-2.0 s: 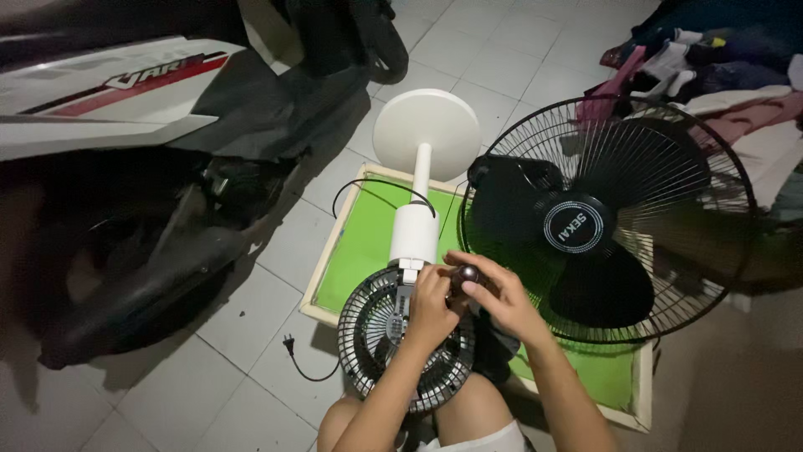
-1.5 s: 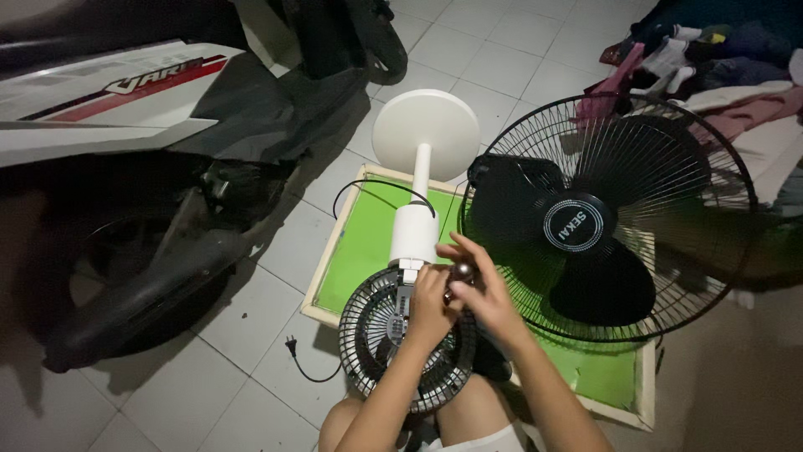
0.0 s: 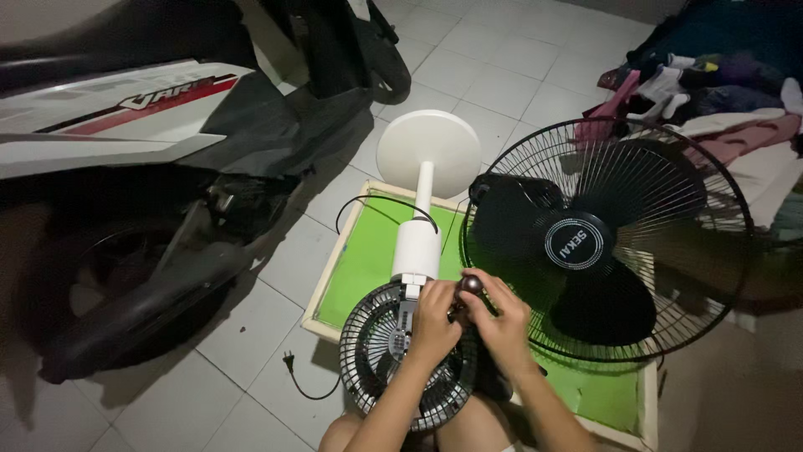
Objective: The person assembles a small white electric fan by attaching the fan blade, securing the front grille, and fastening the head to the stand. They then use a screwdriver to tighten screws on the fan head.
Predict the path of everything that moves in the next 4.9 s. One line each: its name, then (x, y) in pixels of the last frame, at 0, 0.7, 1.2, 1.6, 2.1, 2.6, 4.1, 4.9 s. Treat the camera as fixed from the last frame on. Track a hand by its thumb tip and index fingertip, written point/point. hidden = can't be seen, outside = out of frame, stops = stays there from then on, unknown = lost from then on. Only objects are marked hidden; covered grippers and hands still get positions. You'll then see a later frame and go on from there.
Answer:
screwdriver with dark red handle: (465, 291) (470, 292) (469, 290) (467, 291) (467, 294) (464, 295) (466, 298) (459, 309)
right hand: (465, 296)/(469, 272) (461, 287)/(470, 268) (469, 290)/(466, 271) (464, 296)/(470, 263) (473, 305)/(459, 271) (470, 303)/(461, 268) (465, 313)/(467, 269) (473, 319)/(450, 291)

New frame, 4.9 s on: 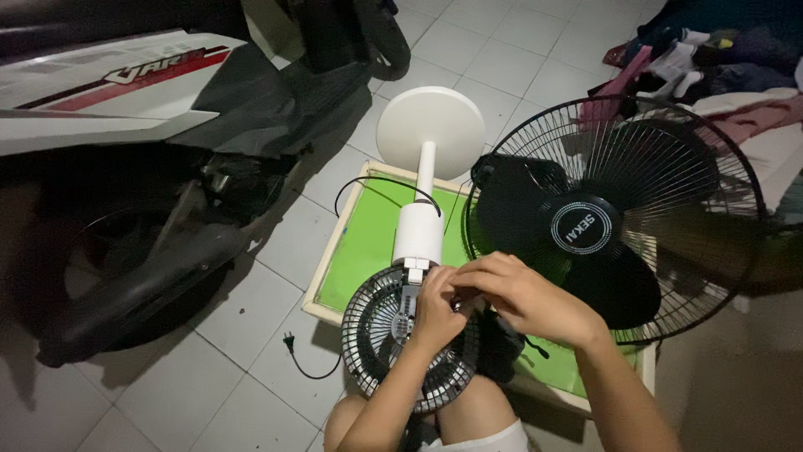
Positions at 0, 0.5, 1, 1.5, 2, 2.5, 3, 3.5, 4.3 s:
small white fan with black grille: (418, 249) (418, 248) (422, 249) (415, 250) (416, 249) (416, 252) (411, 267) stops
screwdriver with dark red handle: (464, 294) (465, 285) (477, 274) (498, 270) (498, 272) (498, 288) (509, 351) (519, 372) (487, 369)
left hand: (474, 296)/(463, 277) (474, 296)/(458, 273) (453, 288)/(455, 270) (455, 298)/(445, 272) (439, 245)/(394, 228) (433, 247)/(395, 230) (427, 272)/(385, 236) (436, 276)/(386, 238) (435, 276)/(385, 238)
right hand: (478, 304)/(455, 275) (477, 297)/(456, 267) (483, 283)/(476, 253) (504, 272)/(514, 247) (509, 271)/(517, 249) (504, 296)/(513, 269) (513, 367)/(534, 341) (519, 385)/(545, 365) (498, 389)/(498, 360)

